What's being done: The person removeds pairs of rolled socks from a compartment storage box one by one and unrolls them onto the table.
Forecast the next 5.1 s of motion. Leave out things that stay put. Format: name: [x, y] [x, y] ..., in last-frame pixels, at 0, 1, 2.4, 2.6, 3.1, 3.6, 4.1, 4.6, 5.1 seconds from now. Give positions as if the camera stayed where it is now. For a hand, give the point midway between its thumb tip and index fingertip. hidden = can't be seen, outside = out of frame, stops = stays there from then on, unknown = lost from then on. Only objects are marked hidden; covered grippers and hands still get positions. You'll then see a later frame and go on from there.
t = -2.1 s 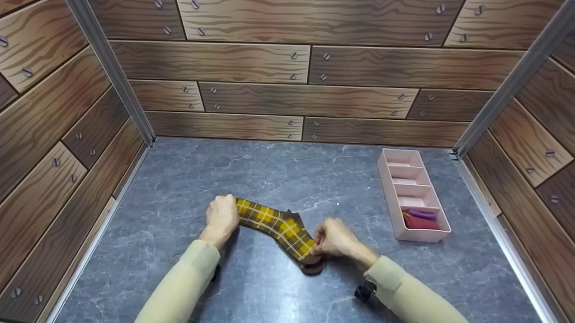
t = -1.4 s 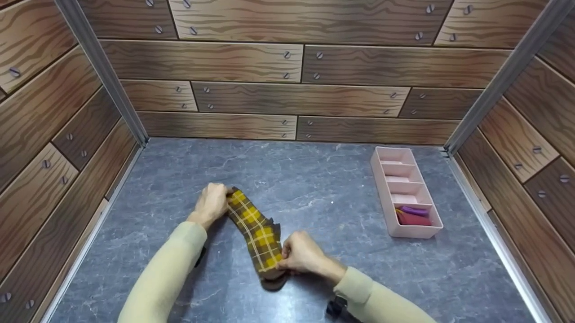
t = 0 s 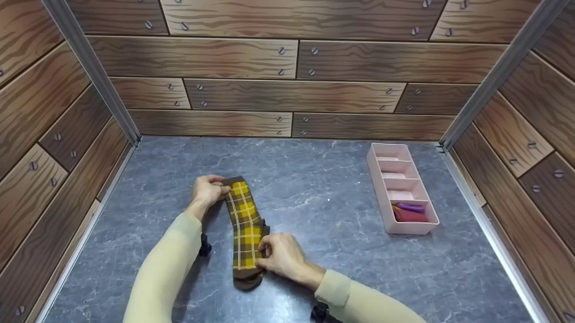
yellow and brown plaid sock: [246, 226] [241, 223] [234, 226] [235, 228] [234, 226] stops
left hand: [238, 187] [251, 200] [250, 201] [249, 206] [246, 219] [245, 220] [245, 224] [236, 253] [236, 250]
right hand: [267, 258] [245, 283] [245, 252] [259, 225] [258, 218] [256, 218] [255, 215] [255, 204] [253, 191]

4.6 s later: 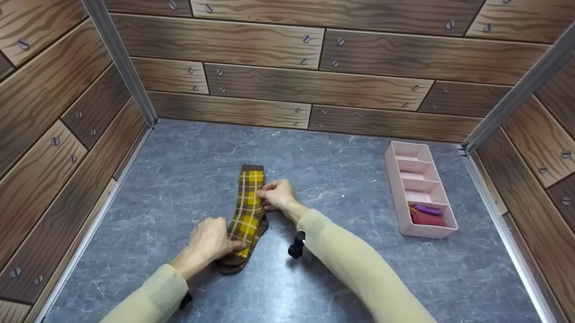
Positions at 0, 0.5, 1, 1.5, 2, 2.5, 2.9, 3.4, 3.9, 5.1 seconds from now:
yellow and brown plaid sock: [248, 214] [249, 213] [254, 202] [276, 207] [286, 219] [285, 220] [285, 221] [292, 219] stops
left hand: [247, 243] [248, 239] [251, 234] [276, 241] [285, 254] [284, 259] [283, 254] [296, 224] [317, 210] [403, 210]
right hand: [268, 195] [267, 181] [270, 174] [287, 177] [295, 189] [295, 191] [297, 190] [307, 193] [333, 198] [429, 217]

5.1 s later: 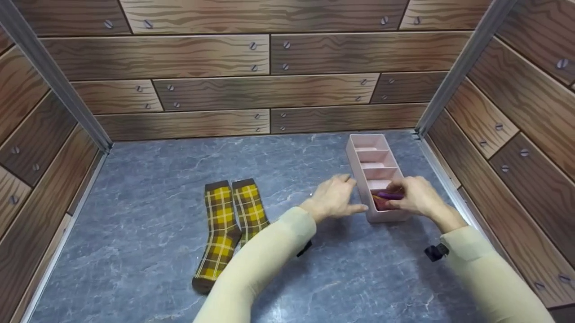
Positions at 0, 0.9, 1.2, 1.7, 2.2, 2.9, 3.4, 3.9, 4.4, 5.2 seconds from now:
red and purple pair of socks: [384, 200] [386, 201] [386, 201] [387, 200] [387, 199] [395, 185] [367, 192] [329, 206] [308, 216] [312, 219]
left hand: [367, 199] [384, 202] [384, 202] [384, 202] [382, 202] [380, 199] [365, 203] [332, 208] [312, 220] [312, 223]
right hand: [392, 202] [394, 208] [395, 207] [396, 210] [395, 204] [405, 190] [376, 196] [340, 210] [316, 218] [321, 209]

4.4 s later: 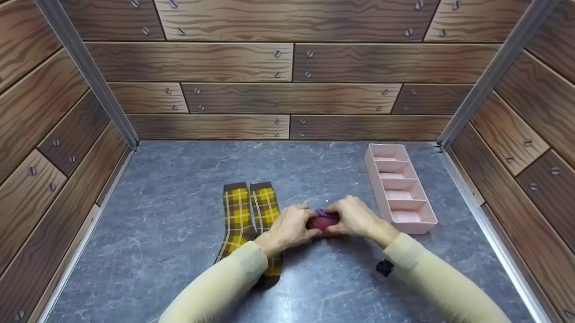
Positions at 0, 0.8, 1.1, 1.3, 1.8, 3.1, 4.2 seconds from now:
red and purple pair of socks: [323, 222] [326, 225] [327, 224] [326, 225] [330, 228] [329, 232] [328, 239]
right hand: [330, 225] [336, 216] [336, 232] [335, 235] [339, 216] [338, 227] [337, 228]

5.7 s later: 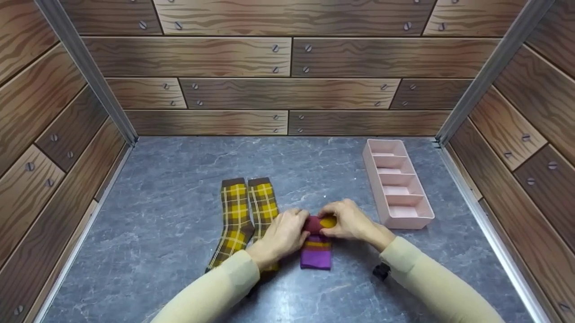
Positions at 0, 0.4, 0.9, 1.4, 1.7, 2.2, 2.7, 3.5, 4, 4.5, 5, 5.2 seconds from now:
red and purple pair of socks: [316, 238] [317, 234] [315, 233] [315, 231] [316, 230] [315, 227] [315, 225] [314, 223] [314, 221] stops
left hand: [317, 229] [326, 256] [321, 259] [328, 259] stops
right hand: [327, 227] [325, 224] [323, 221] [320, 220] [319, 217] [317, 209] [317, 209] [316, 198] [314, 198] [313, 188] [312, 191] [312, 184]

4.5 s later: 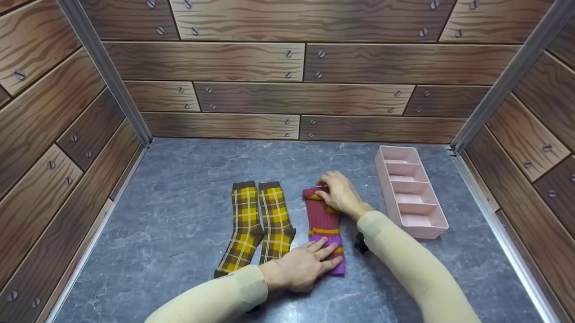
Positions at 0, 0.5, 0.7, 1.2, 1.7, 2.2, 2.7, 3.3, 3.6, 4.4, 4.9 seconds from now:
red and purple pair of socks: [324, 225] [324, 225] [324, 224] [324, 222] [324, 221] [324, 220] [324, 221] [327, 221] [328, 221] [337, 222] [338, 221]
left hand: [335, 270] [336, 270] [335, 269] [335, 270] [336, 270] [336, 270] [338, 271] [334, 269] [328, 265] [322, 255] [329, 255]
right hand: [324, 193] [322, 197] [322, 190] [324, 186] [325, 178] [316, 182] [312, 184] [328, 185] [333, 186] [353, 196] [352, 194]

